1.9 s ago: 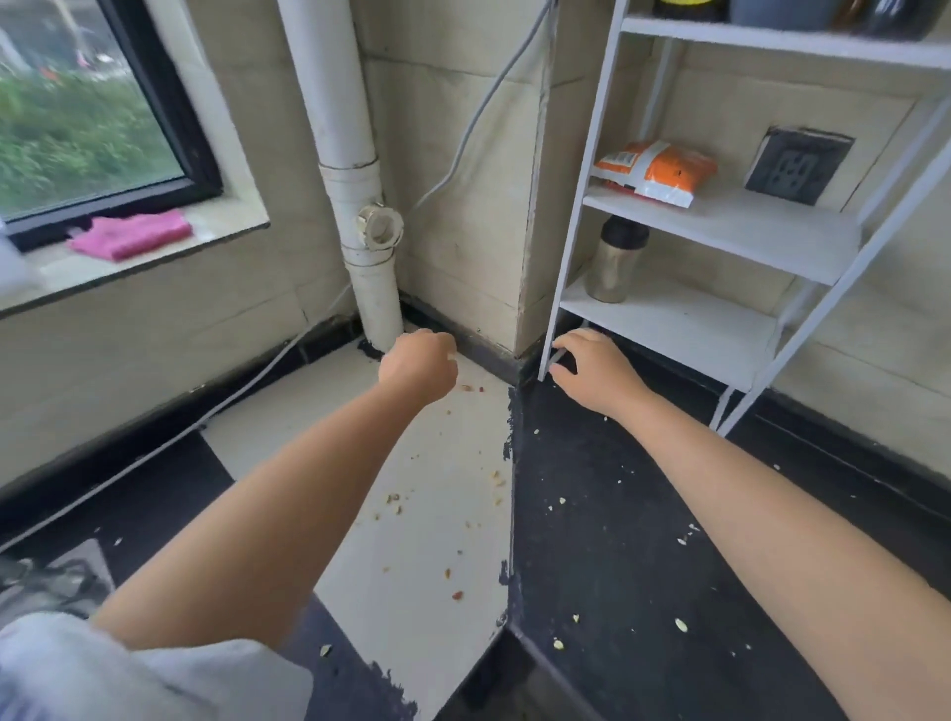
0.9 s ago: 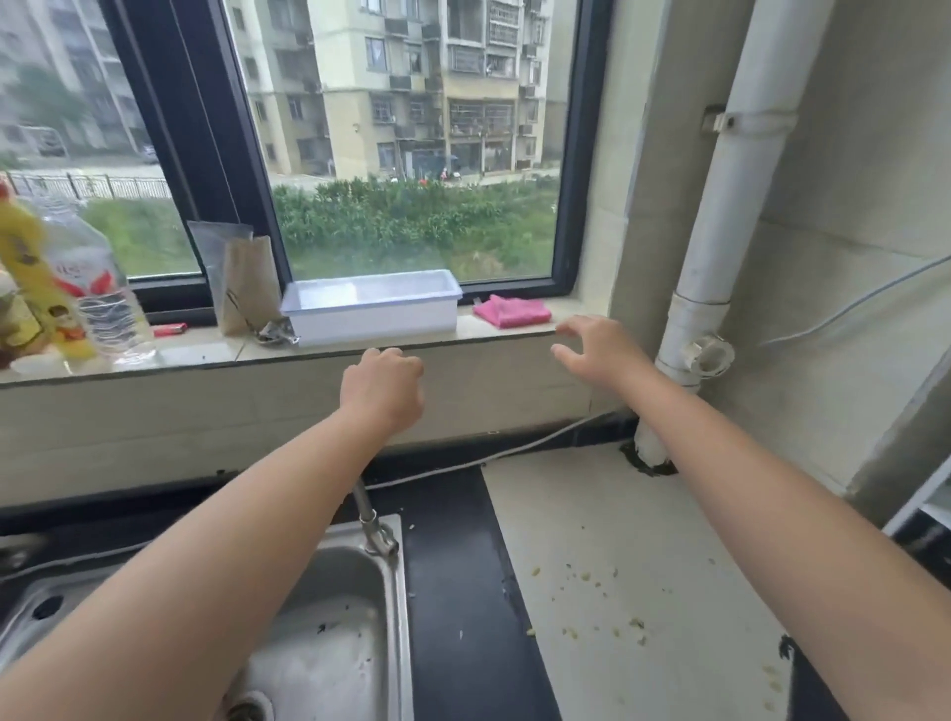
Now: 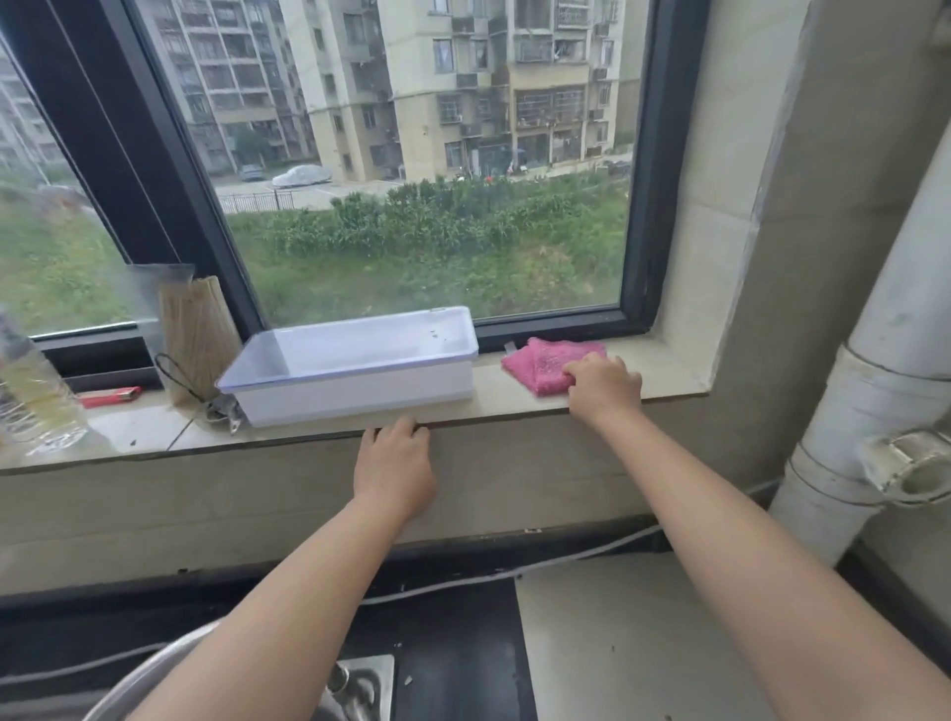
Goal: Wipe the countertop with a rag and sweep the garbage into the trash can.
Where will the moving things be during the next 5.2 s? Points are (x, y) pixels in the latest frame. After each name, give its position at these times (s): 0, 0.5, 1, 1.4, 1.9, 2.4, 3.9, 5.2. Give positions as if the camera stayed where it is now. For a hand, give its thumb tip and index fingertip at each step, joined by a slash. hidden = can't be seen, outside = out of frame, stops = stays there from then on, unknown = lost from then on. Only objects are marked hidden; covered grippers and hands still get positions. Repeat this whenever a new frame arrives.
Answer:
pink rag: (547, 364) (581, 439) outside outside outside outside outside outside
left hand: (413, 456)/(423, 427) (398, 502)/(420, 463) outside outside outside outside outside outside
right hand: (581, 385)/(566, 371) (615, 384)/(596, 383) outside outside outside outside outside outside

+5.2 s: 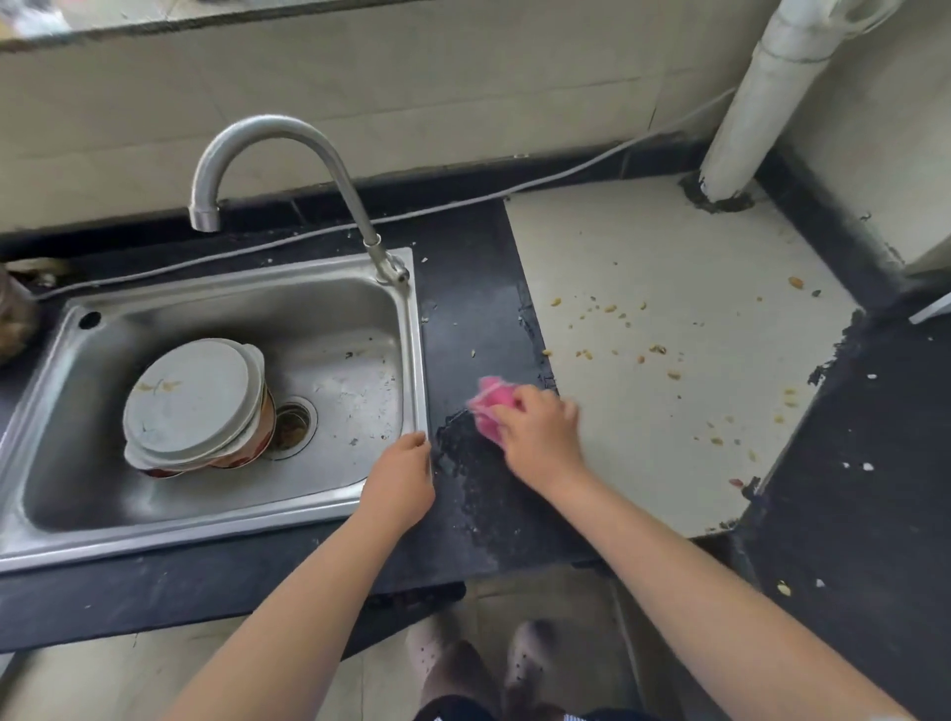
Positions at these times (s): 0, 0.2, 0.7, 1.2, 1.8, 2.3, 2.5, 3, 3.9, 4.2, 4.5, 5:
pink rag: (495, 407) (439, 384) (644, 354) (415, 319) (600, 314) (478, 295) (602, 323) (414, 243) (425, 256) (590, 267) (486, 244) (522, 218)
left hand: (421, 460)/(429, 448) (404, 453)/(411, 429) (405, 370)/(419, 371) (396, 369)/(421, 378) (404, 335)/(416, 339) (398, 331)/(421, 330) (402, 333)/(420, 338) (393, 339)/(423, 333) (398, 327)/(425, 332) (403, 321)/(427, 329) stops
right hand: (484, 417)/(485, 402) (454, 389)/(444, 375) (633, 348)/(645, 344) (435, 359)/(423, 339) (594, 324)/(598, 311) (482, 302)/(477, 285) (593, 335)/(597, 319) (424, 251)/(420, 238) (432, 266)/(429, 257) (587, 283)/(592, 267) (482, 258)/(477, 244) (521, 217)/(525, 210)

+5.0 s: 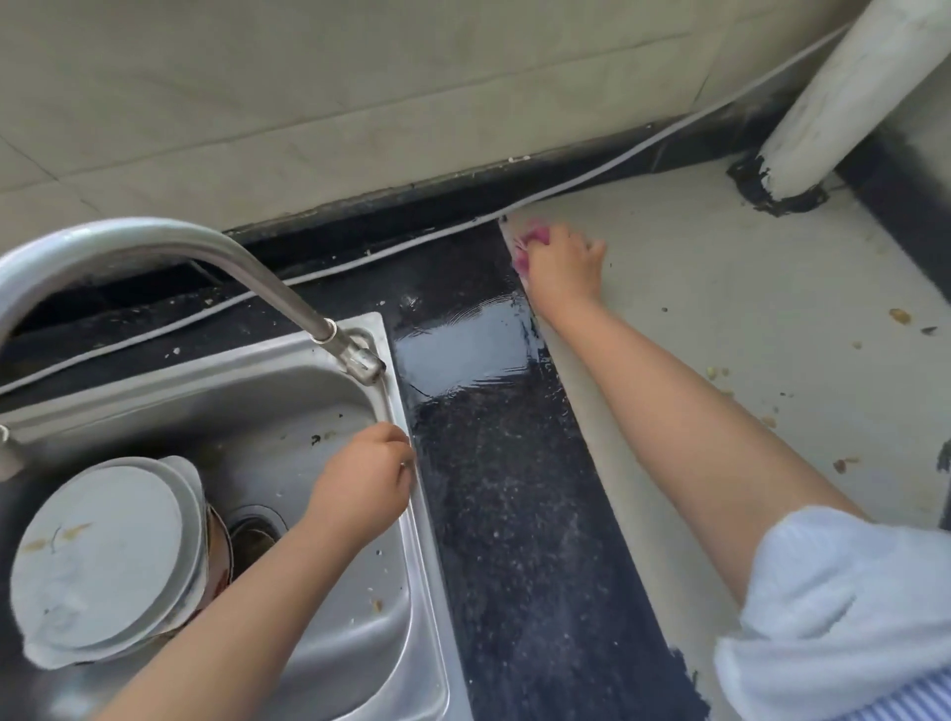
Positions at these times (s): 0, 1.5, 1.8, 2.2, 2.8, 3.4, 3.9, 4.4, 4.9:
pink rag: (530, 250) (553, 249) (754, 307) (639, 347) (754, 394) (753, 398) (755, 376) (729, 468) (717, 582)
peanut crumbs: (765, 421) (765, 421) (765, 421) (765, 421) (888, 431) (858, 435) stops
left hand: (399, 447)/(418, 441) (482, 359)/(491, 346) (577, 345)/(566, 343) (585, 363)/(576, 318) (589, 370)/(571, 323) (570, 350)/(564, 325) (523, 402)/(496, 423) (628, 459)/(638, 405) (638, 471)/(639, 416)
right hand: (531, 251)/(532, 235) (565, 253)/(563, 237) (740, 306)/(752, 292) (650, 372)/(641, 341) (763, 405)/(756, 376) (751, 421)/(743, 401) (761, 382)/(758, 349) (747, 547)/(733, 495) (742, 667)/(719, 620)

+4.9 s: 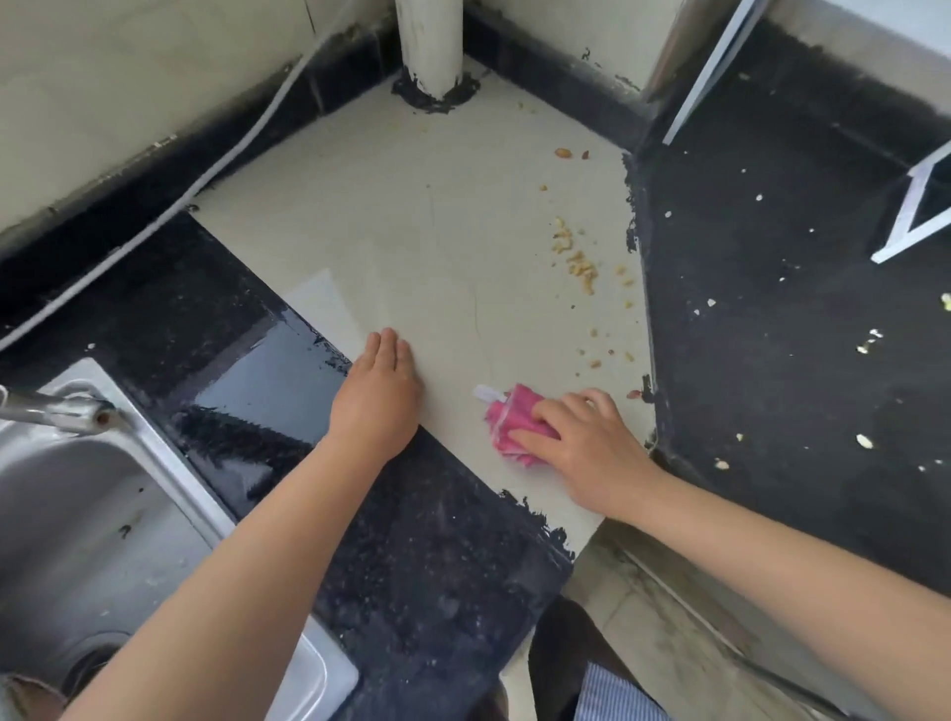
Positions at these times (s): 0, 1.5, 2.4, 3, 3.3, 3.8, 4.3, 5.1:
pink rag: (517, 422) (585, 422) (606, 306) (551, 269) (361, 202) (487, 208) (306, 130) (489, 148)
peanut crumbs: (575, 260) (575, 260) (575, 260) (638, 265) (583, 251) stops
left hand: (408, 369)/(394, 324) (506, 458)/(482, 402) (436, 432)/(429, 380) (339, 323)/(336, 283) (332, 295)/(318, 261) (311, 267)/(300, 287) (312, 254)/(307, 255) (310, 228)/(309, 251)
right hand: (563, 475)/(528, 449) (647, 468)/(612, 450) (604, 310)/(593, 295) (548, 255)/(541, 248) (351, 186)/(353, 187) (485, 204)/(481, 199) (310, 134)/(307, 128) (503, 150)/(491, 145)

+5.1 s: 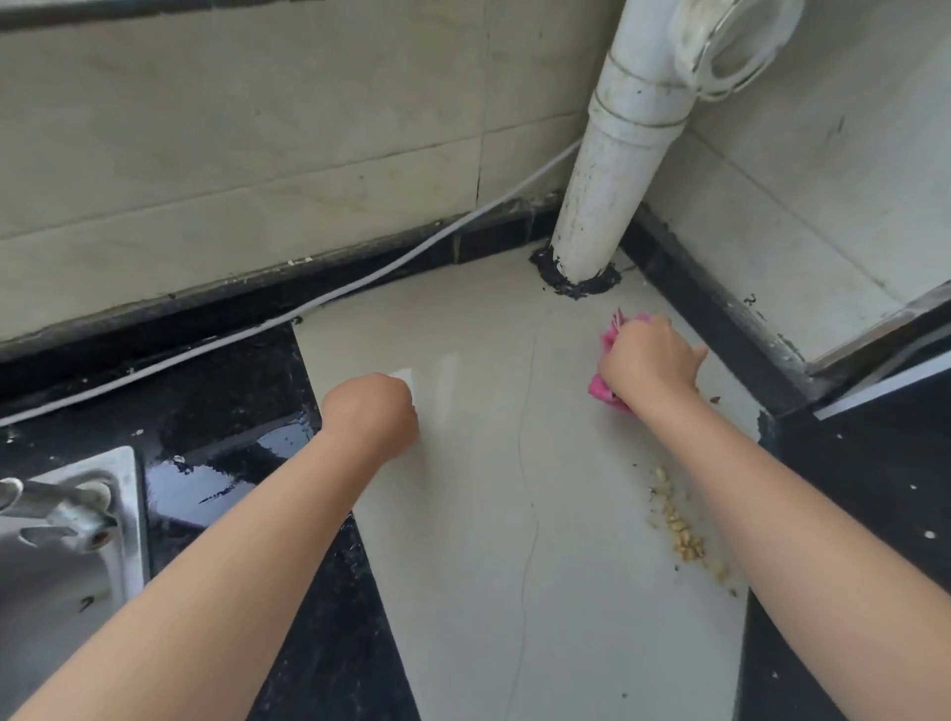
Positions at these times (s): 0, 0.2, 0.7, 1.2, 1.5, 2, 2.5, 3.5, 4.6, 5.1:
pink rag: (611, 364) (592, 305) (645, 362) (641, 368) (728, 485) (717, 457) (743, 478) (744, 561) (563, 694) outside
peanut crumbs: (679, 528) (679, 528) (679, 528) (679, 528) (679, 528) (679, 528) (679, 528) (891, 650) (919, 676) (919, 676)
left hand: (393, 392)/(381, 422) (449, 375)/(443, 379) (516, 363)/(509, 351) (518, 363)/(510, 352) (526, 357)/(515, 357) (577, 432)/(571, 416) (539, 458)/(535, 438) (516, 481)/(510, 456) (463, 626)/(484, 572) outside/(584, 705)
right hand: (625, 376)/(614, 359) (585, 337)/(587, 304) (639, 385)/(634, 359) (658, 337)/(665, 333) (753, 449)/(762, 469) (742, 432)/(753, 433) (756, 455)/(748, 455) (757, 563)/(739, 547) outside outside

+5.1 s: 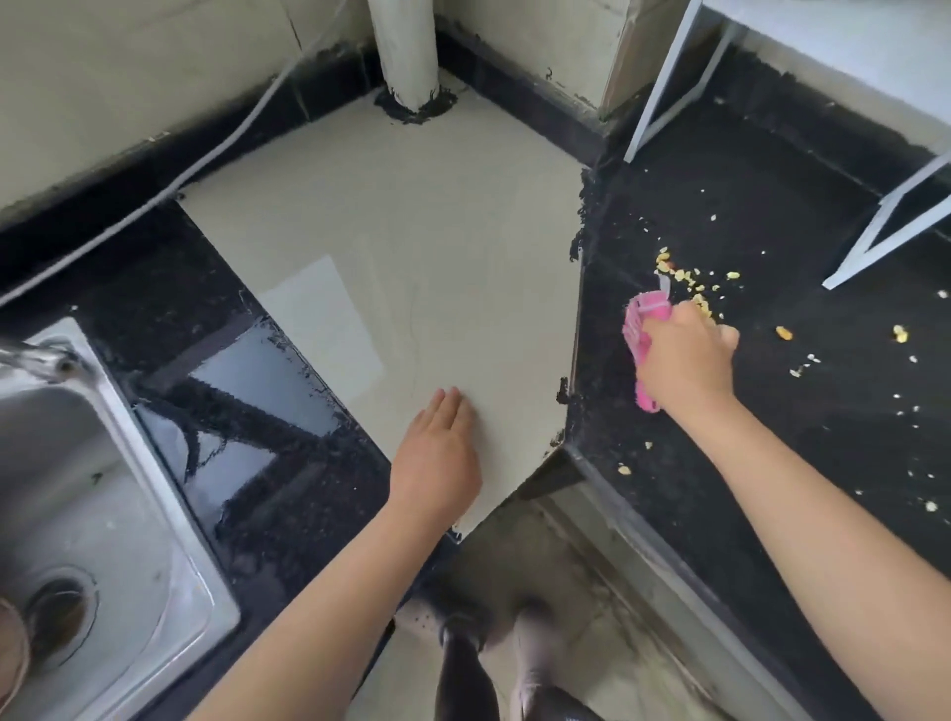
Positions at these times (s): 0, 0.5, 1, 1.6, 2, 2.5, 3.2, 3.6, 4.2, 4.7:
pink rag: (646, 339) (614, 437) (585, 391) (737, 417) (695, 307) (744, 148) (708, 212) (771, 167) (673, 210) (709, 119)
left hand: (457, 424)/(464, 374) (500, 432)/(469, 388) (484, 439)/(466, 411) (467, 431)/(465, 412) (490, 337)/(486, 347) (543, 215)/(549, 197) (550, 209)/(534, 222) (533, 228)/(515, 254) (538, 214)/(521, 232) (564, 220)/(540, 221)
right hand: (661, 351)/(654, 334) (636, 485)/(631, 457) (605, 409)/(588, 383) (756, 415)/(750, 404) (724, 291)/(703, 281) (762, 157)/(761, 157) (738, 202)/(710, 190) (784, 165)/(801, 175) (693, 185)/(667, 210) (718, 118)/(728, 96)

